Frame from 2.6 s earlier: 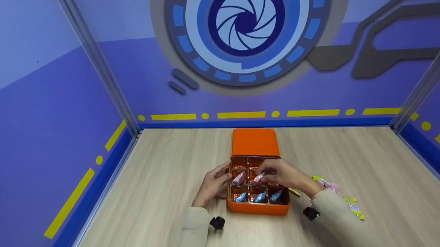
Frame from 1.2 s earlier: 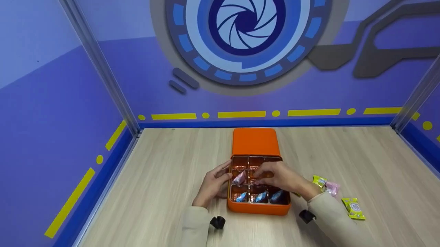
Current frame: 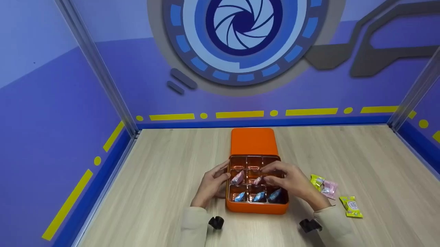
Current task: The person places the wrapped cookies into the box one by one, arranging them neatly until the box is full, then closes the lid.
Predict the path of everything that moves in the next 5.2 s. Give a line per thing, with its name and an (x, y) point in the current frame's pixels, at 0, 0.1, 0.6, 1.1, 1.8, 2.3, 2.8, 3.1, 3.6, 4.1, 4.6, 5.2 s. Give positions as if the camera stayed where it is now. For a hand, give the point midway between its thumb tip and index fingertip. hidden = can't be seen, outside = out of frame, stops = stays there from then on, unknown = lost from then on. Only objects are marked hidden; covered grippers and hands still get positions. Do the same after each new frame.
yellow wrapped cookie: (295, 188) (295, 188) (295, 188) (295, 188) (295, 188) (295, 188) (295, 187) (295, 187) (296, 184) (295, 181) (294, 178) (295, 175)
right hand: (266, 177) (268, 177) (277, 173) (285, 170) (294, 173) (295, 178) (297, 188) (297, 188) (297, 187) (296, 184) (296, 180) (296, 177)

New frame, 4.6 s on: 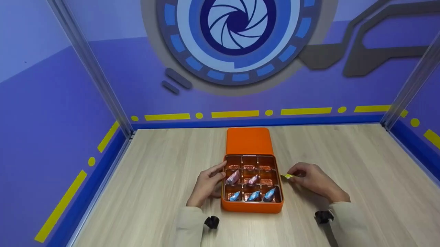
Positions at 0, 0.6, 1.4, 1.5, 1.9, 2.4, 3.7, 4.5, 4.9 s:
yellow wrapped cookie: (288, 177) (290, 174) (291, 172) (291, 172) (290, 171) (290, 170) (288, 164) (279, 160) (271, 159)
right hand: (291, 179) (290, 176) (290, 176) (290, 175) (291, 175) (292, 173) (290, 167) (280, 163) (273, 161)

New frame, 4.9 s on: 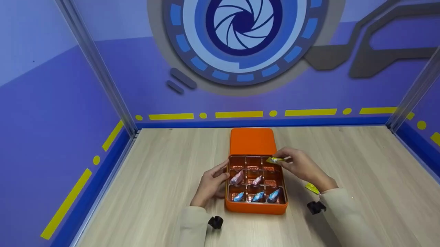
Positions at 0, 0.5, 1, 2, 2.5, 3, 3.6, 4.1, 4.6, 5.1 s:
yellow wrapped cookie: (276, 161) (269, 160) (262, 157) (249, 159) (244, 159) (242, 159) (240, 161) (238, 164) stops
right hand: (277, 163) (271, 162) (263, 160) (251, 161) (247, 160) (242, 161) (240, 163) stops

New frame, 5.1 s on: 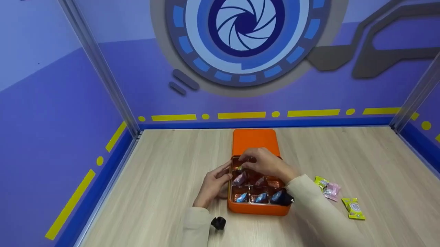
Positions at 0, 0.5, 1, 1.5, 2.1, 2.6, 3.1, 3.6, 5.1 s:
yellow wrapped cookie: (321, 183) (321, 183) (321, 183) (321, 183) (321, 183) (321, 183) (321, 183) (318, 187) (313, 174)
right hand: (243, 165) (249, 165) (256, 168) (266, 169) (279, 170) (289, 171) (306, 172) (310, 181) (309, 176)

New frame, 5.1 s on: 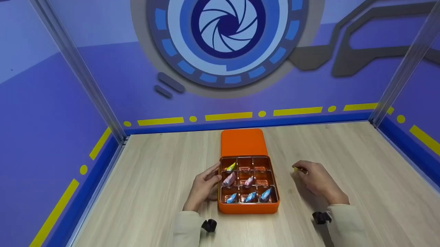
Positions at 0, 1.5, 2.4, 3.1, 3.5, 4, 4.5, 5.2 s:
yellow wrapped cookie: (298, 170) (297, 173) (290, 168) (283, 160) (272, 158) (262, 156) (253, 157) (247, 160)
right hand: (296, 172) (297, 174) (288, 170) (281, 163) (271, 162) (261, 159) (252, 160) (246, 163)

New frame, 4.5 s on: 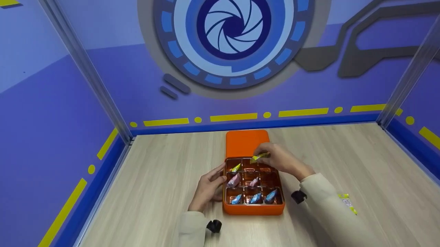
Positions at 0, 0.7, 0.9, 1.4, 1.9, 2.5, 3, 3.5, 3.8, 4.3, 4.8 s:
yellow wrapped cookie: (258, 158) (252, 161) (251, 162) stops
right hand: (257, 161) (251, 164) (251, 165) (251, 167) (251, 167) (250, 168) (249, 167) (251, 165) (252, 166) (258, 168) (271, 170)

